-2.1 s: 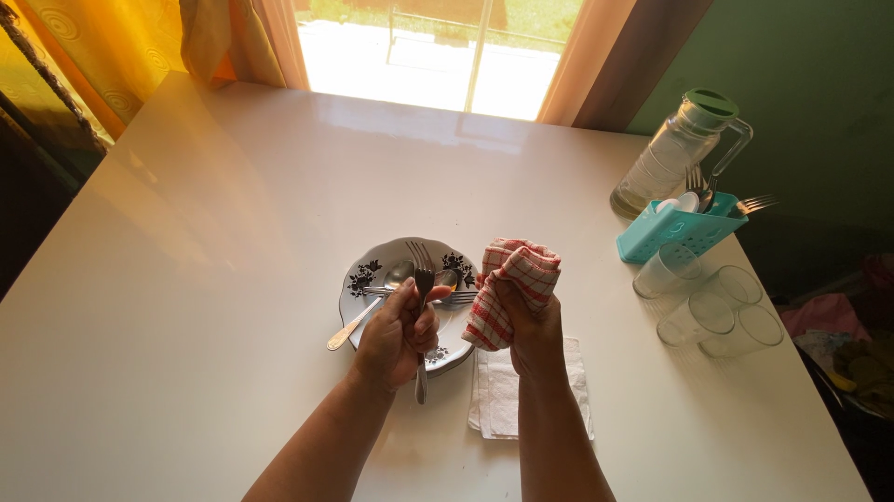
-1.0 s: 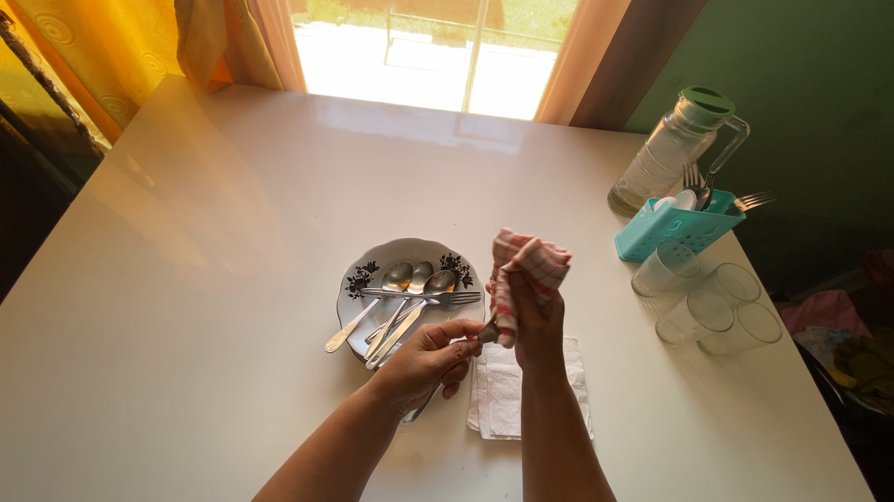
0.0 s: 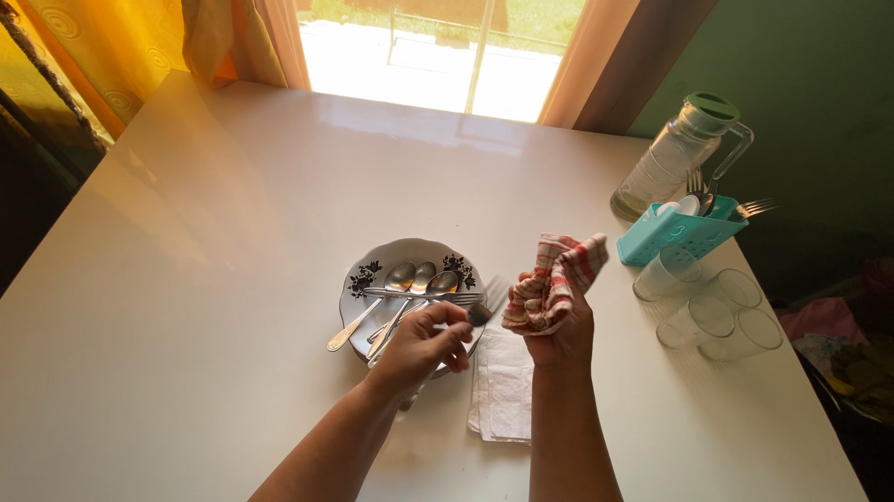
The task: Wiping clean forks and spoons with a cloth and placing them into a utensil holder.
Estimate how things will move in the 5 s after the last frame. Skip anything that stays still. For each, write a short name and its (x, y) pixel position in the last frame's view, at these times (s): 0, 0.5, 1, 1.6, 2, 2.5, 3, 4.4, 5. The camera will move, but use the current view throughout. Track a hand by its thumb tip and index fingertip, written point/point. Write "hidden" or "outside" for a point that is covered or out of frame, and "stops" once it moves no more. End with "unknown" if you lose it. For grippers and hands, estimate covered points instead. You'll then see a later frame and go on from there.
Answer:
red and white checked cloth: (553, 282) (456, 294) (481, 292) (480, 297) (496, 292) (552, 280) (444, 320) (454, 329) (460, 326)
metal fork: (454, 342) (424, 365) (442, 369) (439, 366) (451, 358) (438, 347) (437, 308) (416, 290) (439, 294)
left hand: (468, 329)/(473, 327) (438, 306)/(458, 309) (460, 321)/(482, 313) (456, 316)/(476, 318) (464, 324)/(484, 330) (449, 305)/(468, 312) (418, 300)/(440, 282) (391, 280)/(392, 273) (419, 290)/(427, 282)
right hand: (573, 265)/(552, 254) (458, 307)/(471, 248) (480, 291)/(487, 267) (466, 305)/(462, 288) (485, 292)/(491, 273) (534, 277)/(544, 263) (433, 324)/(440, 284) (453, 338)/(444, 316) (458, 331)/(455, 311)

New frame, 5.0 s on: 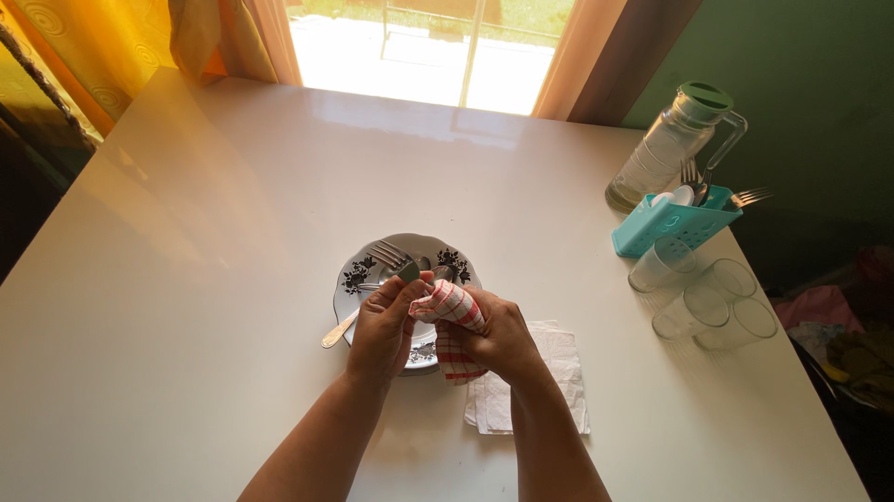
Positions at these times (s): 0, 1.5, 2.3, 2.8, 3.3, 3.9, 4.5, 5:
red and white checked cloth: (454, 321) (474, 289) (467, 289) (485, 282) (510, 273) (668, 277) (791, 259) (809, 280)
metal fork: (432, 290) (432, 358) (424, 353) (439, 355) (466, 350) (606, 330) (726, 219) (724, 190)
left hand: (412, 286)/(419, 278) (456, 317)/(468, 323) (448, 306)/(459, 312) (459, 311)/(473, 316) (482, 311)/(493, 312) (604, 303)/(610, 300) (703, 202)/(698, 185) (706, 174)/(701, 169)
right hand: (451, 326)/(448, 306) (461, 285)/(466, 267) (457, 285)/(455, 266) (473, 275)/(477, 265) (507, 271)/(521, 259) (664, 276)/(684, 258) (796, 247)/(788, 234) (821, 270)/(813, 257)

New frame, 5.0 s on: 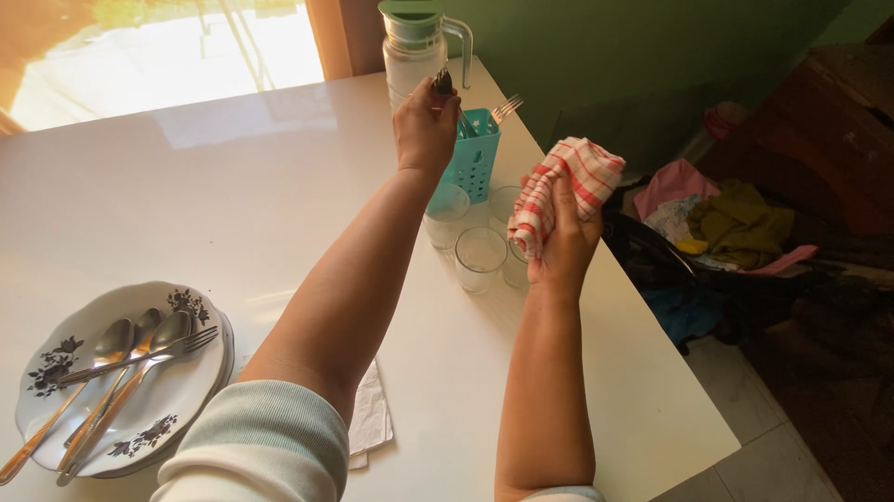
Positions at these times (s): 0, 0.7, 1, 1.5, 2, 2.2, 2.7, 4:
red and white checked cloth: (564, 190) (567, 185) (564, 187) (480, 216) (306, 259) (267, 273) (240, 287) (68, 369)
metal fork: (137, 360) (137, 360) (137, 360) (137, 360) (137, 360) (137, 360) (176, 352) (136, 357)
left hand: (457, 97)/(451, 92) (466, 118)/(453, 79) (471, 116)/(455, 63) (358, 222)/(360, 207) (100, 337)/(104, 329) (132, 348)/(136, 337) (183, 345)/(190, 341) (143, 361)/(172, 356)
right hand: (567, 177)/(565, 162) (564, 173)/(562, 156) (562, 175)/(561, 157) (472, 202)/(473, 185) (290, 251)/(296, 226) (246, 265)/(254, 246) (221, 281)/(227, 262) (86, 382)/(52, 358)

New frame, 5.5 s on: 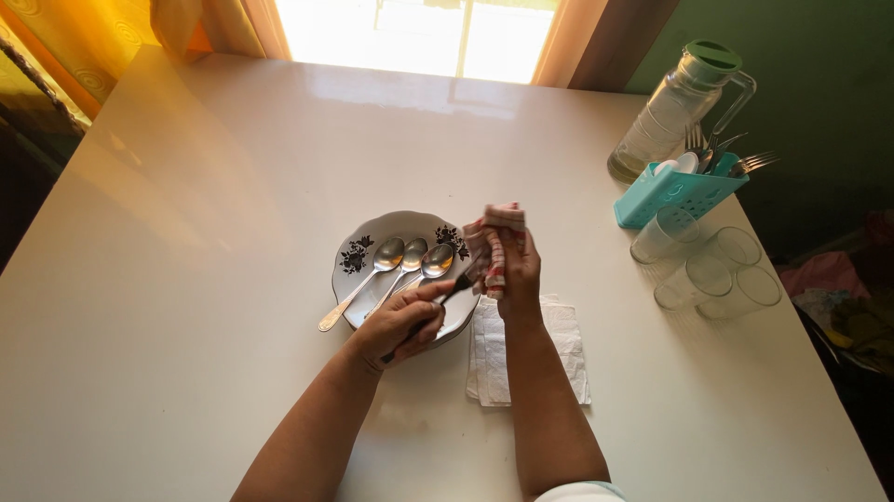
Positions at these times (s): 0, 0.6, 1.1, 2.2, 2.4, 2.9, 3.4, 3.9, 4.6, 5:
red and white checked cloth: (494, 244) (457, 249) (465, 251) (448, 262) (456, 258) (449, 260) (464, 257) (494, 247) (467, 256) (515, 244)
metal fork: (436, 307) (428, 301) (420, 276) (421, 308) (426, 303) (426, 295) (435, 297) (441, 292) (433, 295) (424, 288)
left hand: (433, 305)/(458, 283) (429, 290)/(451, 269) (425, 276)/(434, 276) (434, 290)/(441, 284) (437, 293)/(446, 286) (432, 291)/(436, 281) (440, 299)/(448, 292) (443, 300)/(449, 293) (445, 295)/(453, 296) (430, 285)/(437, 297)
right hand: (510, 227)/(497, 216) (462, 241)/(459, 225) (485, 237)/(454, 217) (445, 253)/(435, 241) (454, 249)/(450, 233) (448, 255)/(440, 241) (463, 250)/(461, 237) (495, 241)/(495, 226) (467, 246)/(462, 233) (525, 230)/(523, 215)

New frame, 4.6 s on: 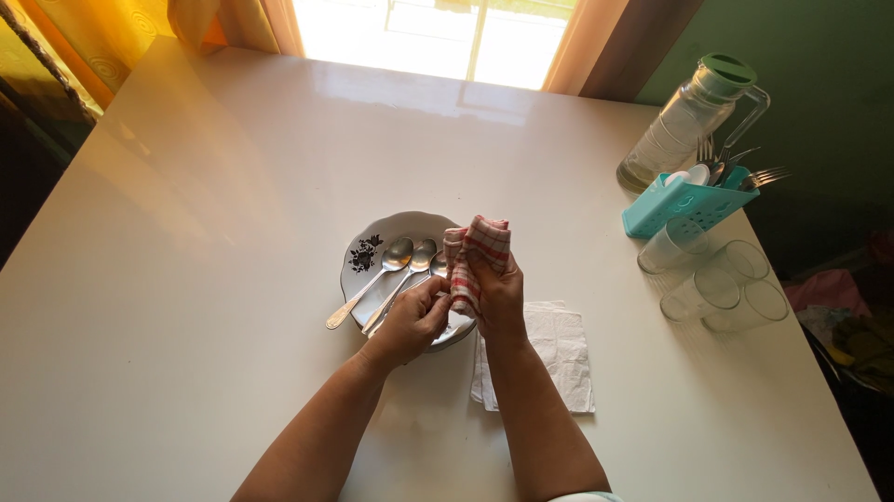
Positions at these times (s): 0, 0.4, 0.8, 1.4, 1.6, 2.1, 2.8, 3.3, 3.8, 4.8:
red and white checked cloth: (475, 259) (523, 249) (511, 252) (562, 244) (520, 248) (468, 265) (463, 271) (495, 260) (447, 283) (431, 289)
metal fork: (441, 297) (432, 290) (407, 273) (400, 264) (408, 271) (433, 289) (431, 286) (450, 293) (432, 275) (420, 271)
left hand: (452, 298)/(460, 299) (437, 287)/(443, 300) (410, 267)/(420, 282) (403, 263)/(412, 279) (411, 270)/(418, 285) (445, 295)/(451, 288) (444, 298)/(450, 293) (457, 308)/(455, 313) (435, 288)/(435, 286) (420, 267)/(414, 274)
right hand: (475, 250)/(471, 237) (533, 236)/(531, 221) (521, 238)/(518, 222) (581, 231)/(572, 227) (535, 231)/(524, 217) (472, 254)/(462, 243) (464, 260)/(454, 245) (508, 239)/(487, 228) (445, 271)/(434, 262) (445, 301)/(430, 261)

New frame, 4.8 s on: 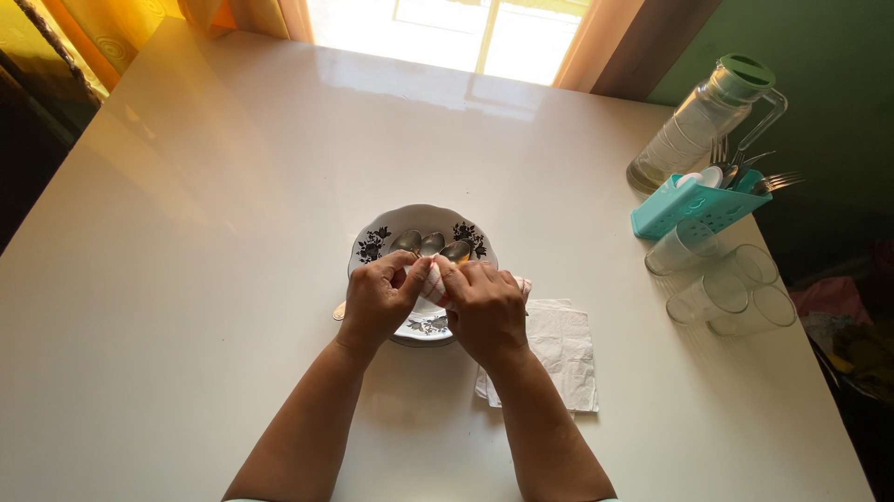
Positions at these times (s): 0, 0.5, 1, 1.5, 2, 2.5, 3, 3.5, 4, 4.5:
red and white checked cloth: (439, 283) (450, 297) (453, 292) (454, 293) (453, 283) (448, 287) (500, 251) (501, 255) (494, 260) (506, 250)
metal fork: (427, 265) (428, 273) (444, 279) (433, 256) (429, 224) (433, 218) (442, 240) (465, 297) stops
left hand: (428, 261)/(422, 268) (370, 239)/(392, 242) (425, 257)/(436, 264) (417, 223)/(428, 228) (424, 192)/(438, 209) (432, 206)/(447, 222) (444, 230)/(449, 253) (480, 276)/(491, 291) (474, 276)/(483, 294) (470, 270)/(465, 304)
right hand: (451, 296)/(439, 255) (444, 299)/(445, 272) (441, 286)/(436, 277) (443, 286)/(436, 279) (445, 272)/(436, 269) (442, 274)/(432, 269) (516, 234)/(502, 220) (504, 239)/(495, 231) (492, 245)/(485, 237) (504, 234)/(501, 226)

